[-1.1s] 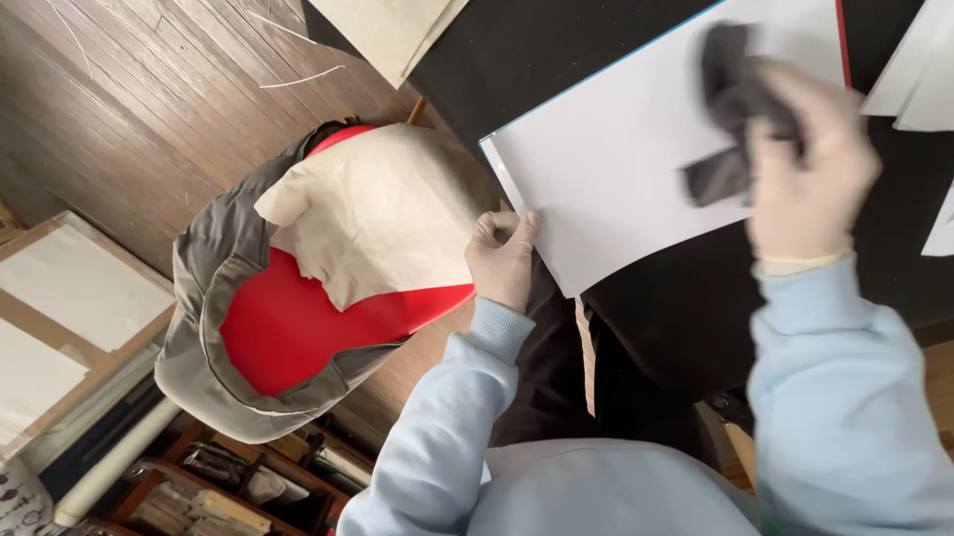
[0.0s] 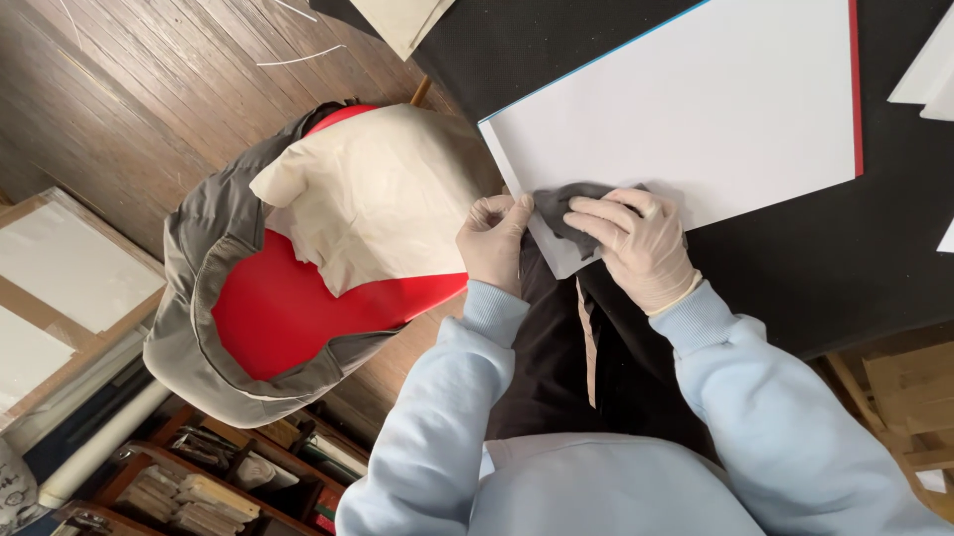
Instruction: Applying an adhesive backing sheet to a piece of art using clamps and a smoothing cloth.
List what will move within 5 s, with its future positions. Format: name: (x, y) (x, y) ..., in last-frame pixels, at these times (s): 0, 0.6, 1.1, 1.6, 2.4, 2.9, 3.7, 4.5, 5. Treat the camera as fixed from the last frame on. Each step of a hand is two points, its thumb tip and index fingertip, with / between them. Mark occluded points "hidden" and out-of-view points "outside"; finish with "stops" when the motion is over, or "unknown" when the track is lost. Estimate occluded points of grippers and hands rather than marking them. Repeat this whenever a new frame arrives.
dark gray cloth: (574, 211) (568, 243) (602, 263) (677, 83) (527, 124) (441, 189) (858, 342) (885, 306) outside
white backing sheet: (686, 127) (696, 127) (688, 133) (708, 128) (727, 106) (693, 127) (639, 129) (725, 216) (850, 266)
red, blue and black artwork: (686, 124) (692, 126) (689, 132) (695, 128) (688, 111) (677, 125) (709, 119) (846, 84) (846, 84)
left hand: (525, 199)/(514, 206) (523, 195)/(513, 205) (523, 198)/(508, 190) (533, 196)/(519, 187) (658, 263)/(642, 202) (640, 276)/(621, 207) (667, 153)/(630, 44) (808, 143)/(819, 131) outside
right hand: (605, 230)/(571, 216) (580, 258)/(550, 250) (565, 307)/(542, 301) (695, 140)/(670, 91) (543, 165)/(517, 123) (506, 226)/(453, 184) (921, 319)/(883, 289) (912, 252)/(949, 205) outside

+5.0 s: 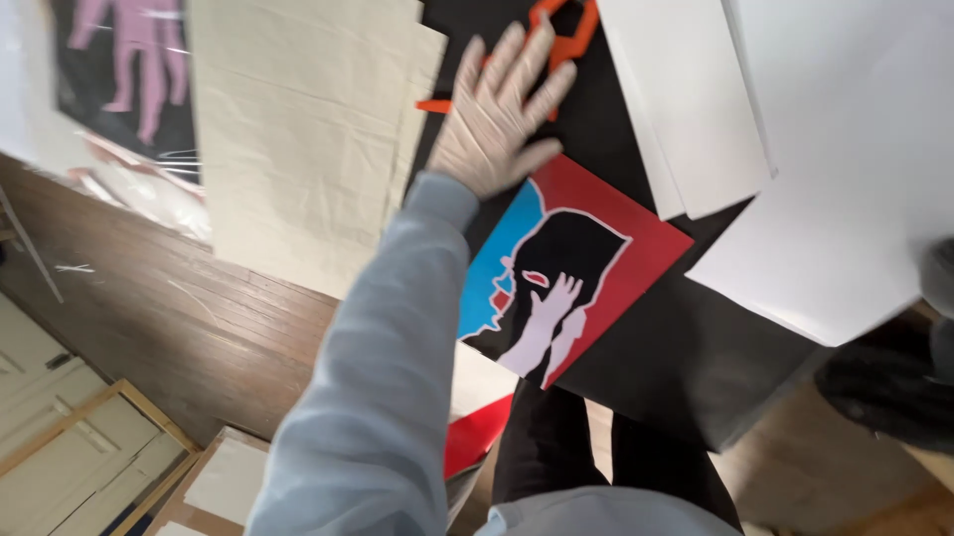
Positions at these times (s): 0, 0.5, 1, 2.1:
dark gray cloth: (939, 277) (720, 277) (700, 341) hidden
white backing sheet: (827, 253) (871, 198) (859, 239) (859, 239)
large folded cream sheet: (306, 134) (306, 134) (319, 137) (301, 233)
left hand: (559, 148)/(573, 59) outside (261, 255)/(202, 262) (276, 363)/(263, 352)
right hand: (853, 286)/(885, 256) (729, 230)/(774, 190) (710, 265)/(769, 229) unknown

